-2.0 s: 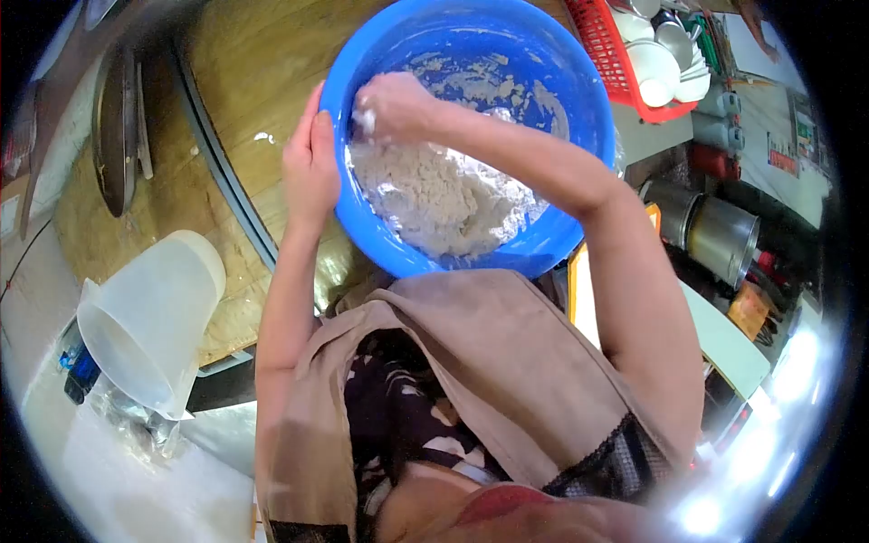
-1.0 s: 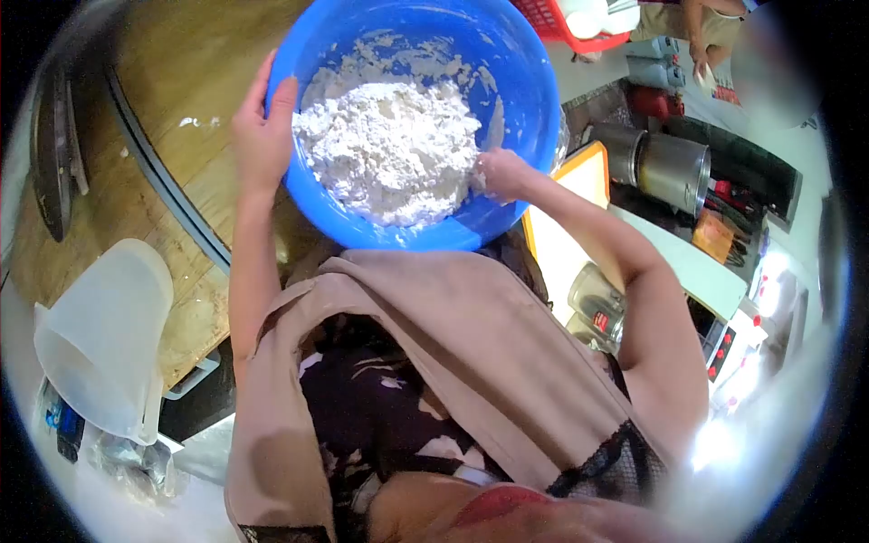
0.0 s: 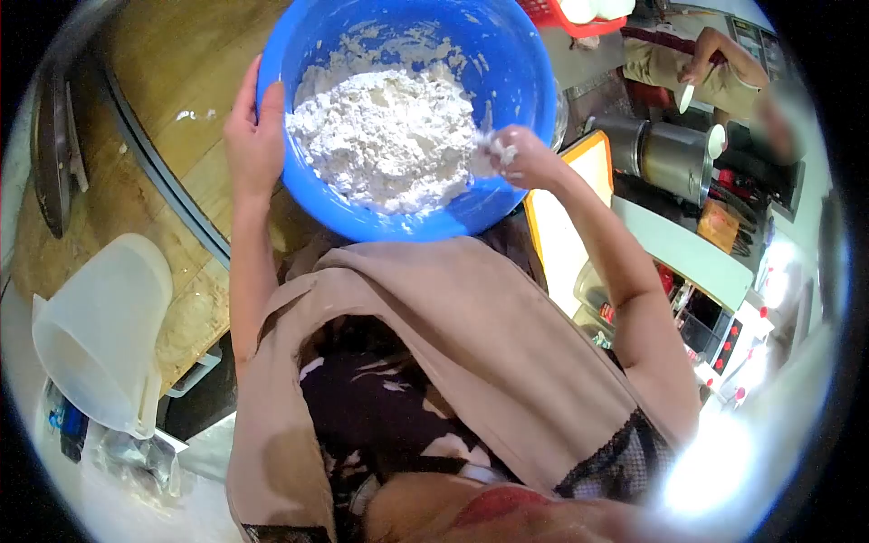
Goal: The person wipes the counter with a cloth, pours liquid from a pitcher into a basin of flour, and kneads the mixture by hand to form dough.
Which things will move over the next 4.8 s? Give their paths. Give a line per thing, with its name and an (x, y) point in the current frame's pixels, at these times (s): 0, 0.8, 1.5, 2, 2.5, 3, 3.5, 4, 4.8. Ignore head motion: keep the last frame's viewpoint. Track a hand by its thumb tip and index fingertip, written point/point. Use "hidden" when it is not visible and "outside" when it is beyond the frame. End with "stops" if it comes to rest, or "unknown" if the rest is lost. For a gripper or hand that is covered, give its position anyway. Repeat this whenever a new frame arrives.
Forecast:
blue plastic basin: (406, 105) (408, 93) (405, 91) (407, 98) (410, 109) (416, 93) (404, 92) (417, 109) (424, 85)
white flour dough: (384, 141) (384, 141) (385, 140) (379, 140) (383, 141) (383, 130) (371, 118) (377, 136) (380, 107)
left hand: (277, 83)/(264, 59) (280, 83)/(265, 61) (278, 78)/(265, 58) (275, 67)/(263, 46) (289, 50)/(283, 30) (259, 54)/(269, 61) (271, 122)/(279, 116) (266, 122)/(286, 124) (272, 74)/(288, 77)
right hand: (492, 158)/(484, 154) (413, 39)/(416, 44) (416, 55)/(421, 50) (298, 101)/(287, 99) (415, 200)/(387, 164) (399, 111)/(379, 82) (361, 47)/(346, 38) (389, 180)/(398, 136) (363, 4)/outside

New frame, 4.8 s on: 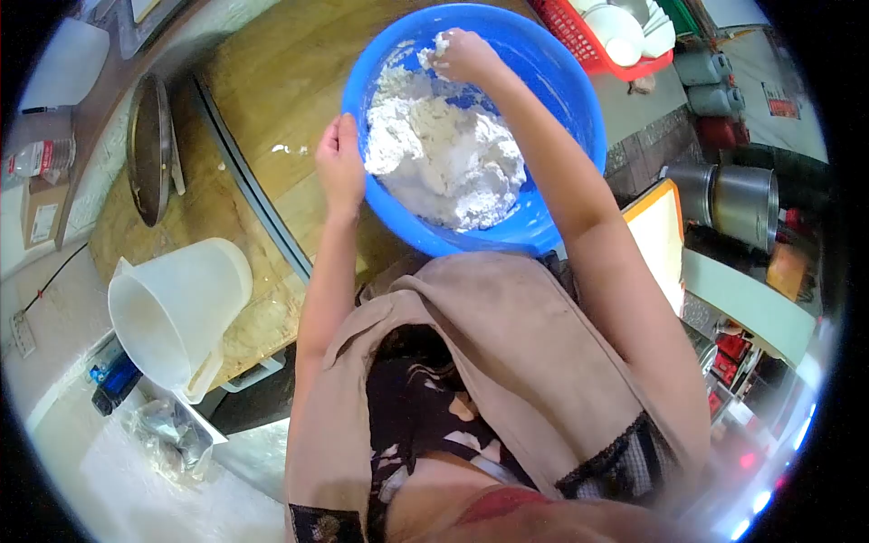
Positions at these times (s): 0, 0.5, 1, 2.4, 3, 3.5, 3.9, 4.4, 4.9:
blue plastic basin: (474, 132) (464, 122) (455, 109) (467, 114) (482, 150) (484, 137) (476, 130) (480, 149) (481, 144)
white flour dough: (443, 152) (435, 148) (431, 137) (444, 132) (458, 182) (458, 157) (450, 144) (452, 185) (455, 161)
left hand: (349, 119)/(363, 124) (344, 120)/(348, 113) (345, 112)/(345, 111) (346, 127)/(359, 125) (360, 121)/(376, 135) (376, 52)/(375, 66) (359, 116)/(364, 116) (359, 119)/(361, 116) (360, 109)/(364, 109)
right hand: (423, 62)/(438, 52) (419, 74)/(408, 64) (366, 101)/(373, 107) (419, 60)/(410, 62) (491, 176)/(479, 164) (446, 162)/(453, 125) (418, 77)/(408, 80) (456, 205)/(446, 172) (466, 181)/(454, 150)

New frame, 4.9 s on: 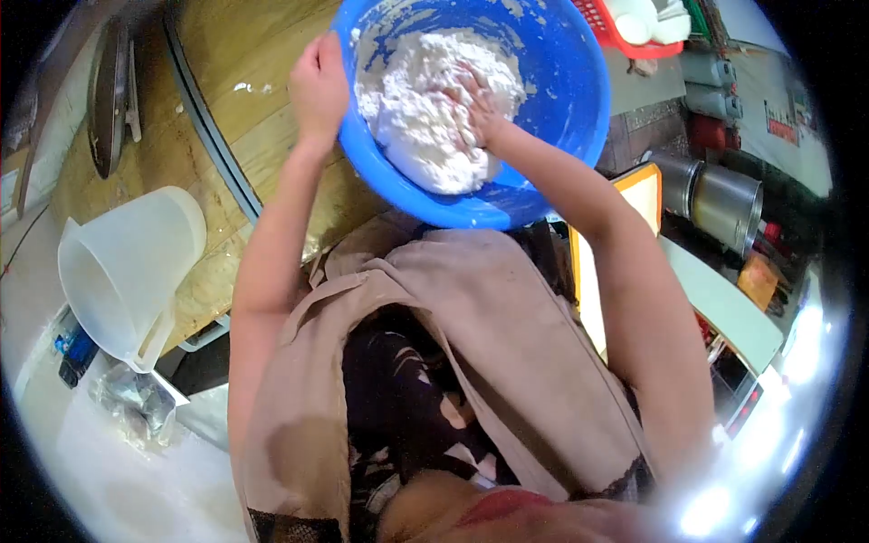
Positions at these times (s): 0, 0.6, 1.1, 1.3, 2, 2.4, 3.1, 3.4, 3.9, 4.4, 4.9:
blue plastic basin: (470, 92) (469, 78) (471, 85) (470, 100) (476, 91) (475, 78) (478, 102) (482, 91) (487, 98) (486, 97) (493, 95)
white flour dough: (437, 109) (441, 109) (430, 109) (437, 139) (438, 103) (440, 98) (456, 134) (444, 103) stops
left hand: (334, 41)/(340, 43) (332, 33)/(337, 36) (333, 30)/(339, 34) (341, 36)/(348, 41) outside/(365, 3) (336, 55)/(343, 55) (346, 43)/(358, 66) outside (358, 35)/(354, 22) (357, 37)/(353, 33) (362, 38)/(354, 32)
right hand: (446, 132)/(436, 98) (518, 35)/(501, 46) (421, 40)/(421, 49) (468, 111)/(472, 117) (459, 151)/(454, 127) (429, 14)/(427, 28) (470, 181)/(473, 140) (450, 123)/(470, 81) (491, 141)/(505, 127) (478, 150)/(478, 131) (465, 69)/(464, 40)

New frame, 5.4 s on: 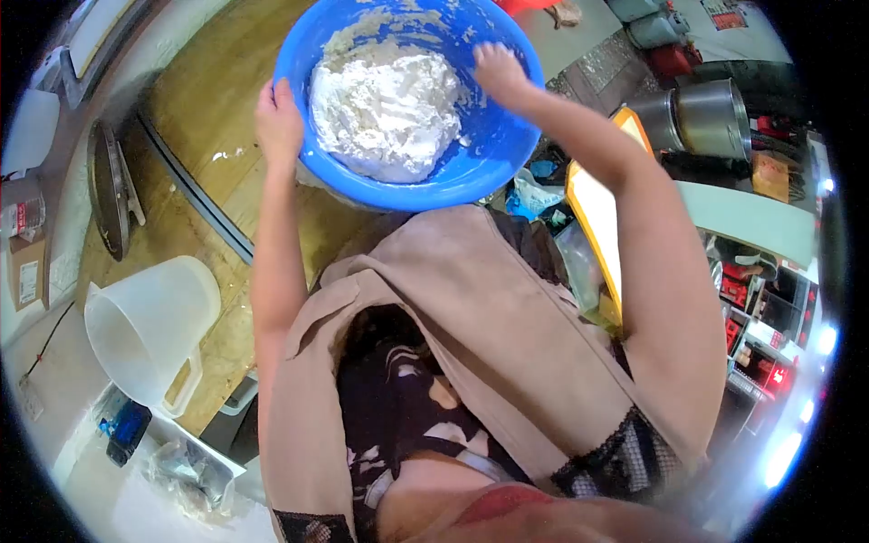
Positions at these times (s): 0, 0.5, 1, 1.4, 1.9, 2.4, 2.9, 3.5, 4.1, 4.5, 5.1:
blue plastic basin: (409, 90) (403, 84) (404, 79) (404, 79) (402, 76) (398, 72) (396, 73) (401, 74) (392, 72) (395, 85) (405, 90)
left hand: (282, 81)/(281, 79) (281, 80)/(279, 81) (282, 79)/(283, 78) (281, 81)/(280, 78) (280, 85)/(279, 81) (278, 85)/(279, 81) (278, 86)/(278, 81) (280, 87)/(278, 80) (280, 85)/(278, 80) (282, 84)/(281, 78) (286, 53)/(287, 53)
right hand: (484, 76)/(486, 70) (403, 73)/(403, 69) outside (404, 15)/(402, 8) (363, 32)/(361, 28) (338, 49)/(339, 47) (338, 28)/(338, 33) (352, 43)/(352, 44) (325, 51)/(331, 61) (315, 93)/(339, 102) (380, 114)/(381, 87)

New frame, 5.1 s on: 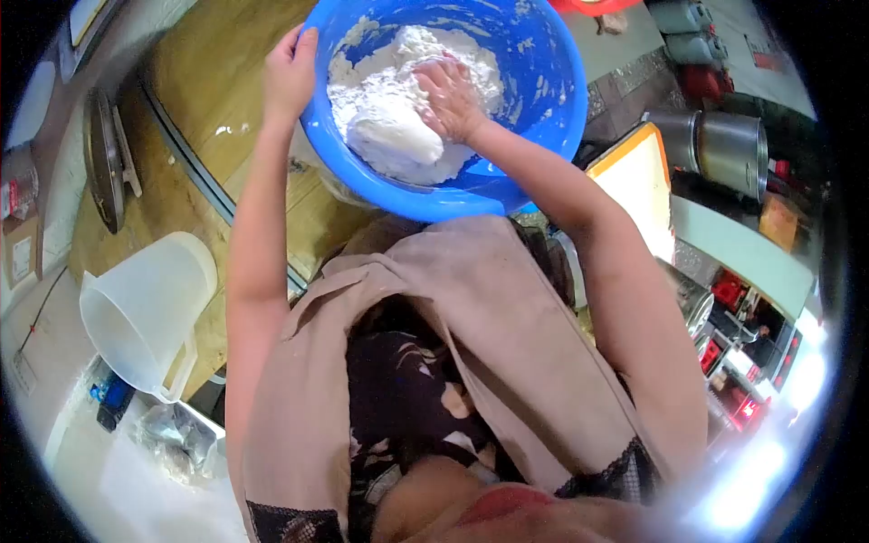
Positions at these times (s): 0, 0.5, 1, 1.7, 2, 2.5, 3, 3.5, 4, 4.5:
white flour dough: (411, 106) (415, 110) (405, 124) (412, 107) (412, 104) (406, 107) (430, 127) (423, 102) (425, 129) (428, 120)
left hand: (311, 31)/(312, 27) (305, 72)/(306, 68) (304, 73)/(305, 66) (320, 28)/(319, 24) (308, 60)/(299, 44) (315, 90)/(307, 77) (335, 64)/(329, 54) (321, 98)/(322, 92) (322, 89)/(317, 83) (334, 30)/(331, 31)
right hand: (411, 111)/(415, 80) (491, 34)/(481, 52) (371, 43)/(392, 77) (410, 101)/(425, 82) (461, 36)/(472, 42) (339, 44)/(340, 55) (447, 133)/(440, 103) (446, 31)/(457, 31) (375, 81)/(388, 95) (438, 157)/(432, 107)

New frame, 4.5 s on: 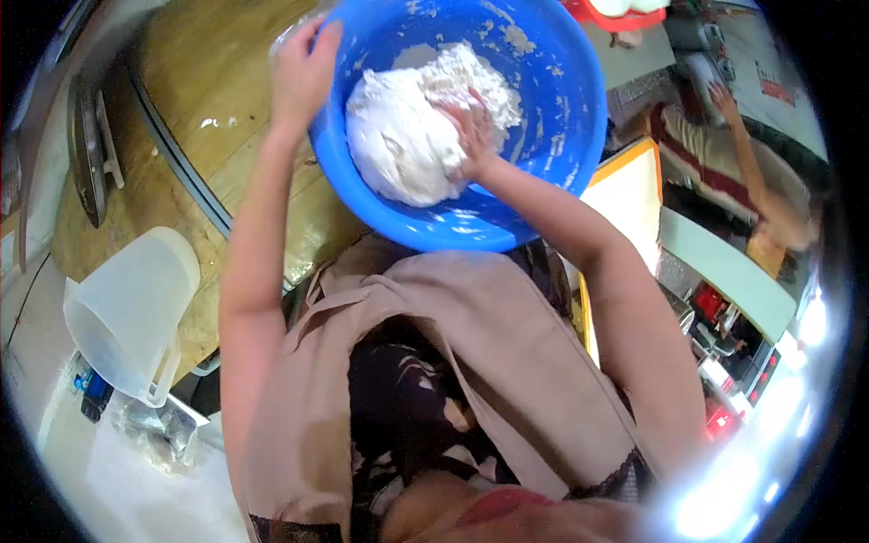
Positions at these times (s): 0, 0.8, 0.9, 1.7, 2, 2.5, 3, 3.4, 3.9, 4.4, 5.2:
blue plastic basin: (459, 111) (457, 104) (459, 105) (468, 115) (468, 110) (468, 111) (471, 112) (470, 98) stops
left hand: (334, 26)/(331, 25) (326, 101)/(318, 91) (325, 101)/(317, 89) (330, 83)/(326, 71) (328, 85)/(324, 71) (328, 85)/(326, 71) (328, 87)/(329, 74) (328, 84)/(325, 70) stops
right hand: (434, 166)/(433, 114) (417, 28)/(412, 38) (409, 35)/(404, 45) (422, 131)/(432, 104) (498, 35)/(497, 25) (529, 122)/(527, 122) (451, 103)/(441, 95) (514, 46)/(514, 42) (408, 43)/(397, 38) (464, 12)/(456, 3) (404, 26)/(397, 23)

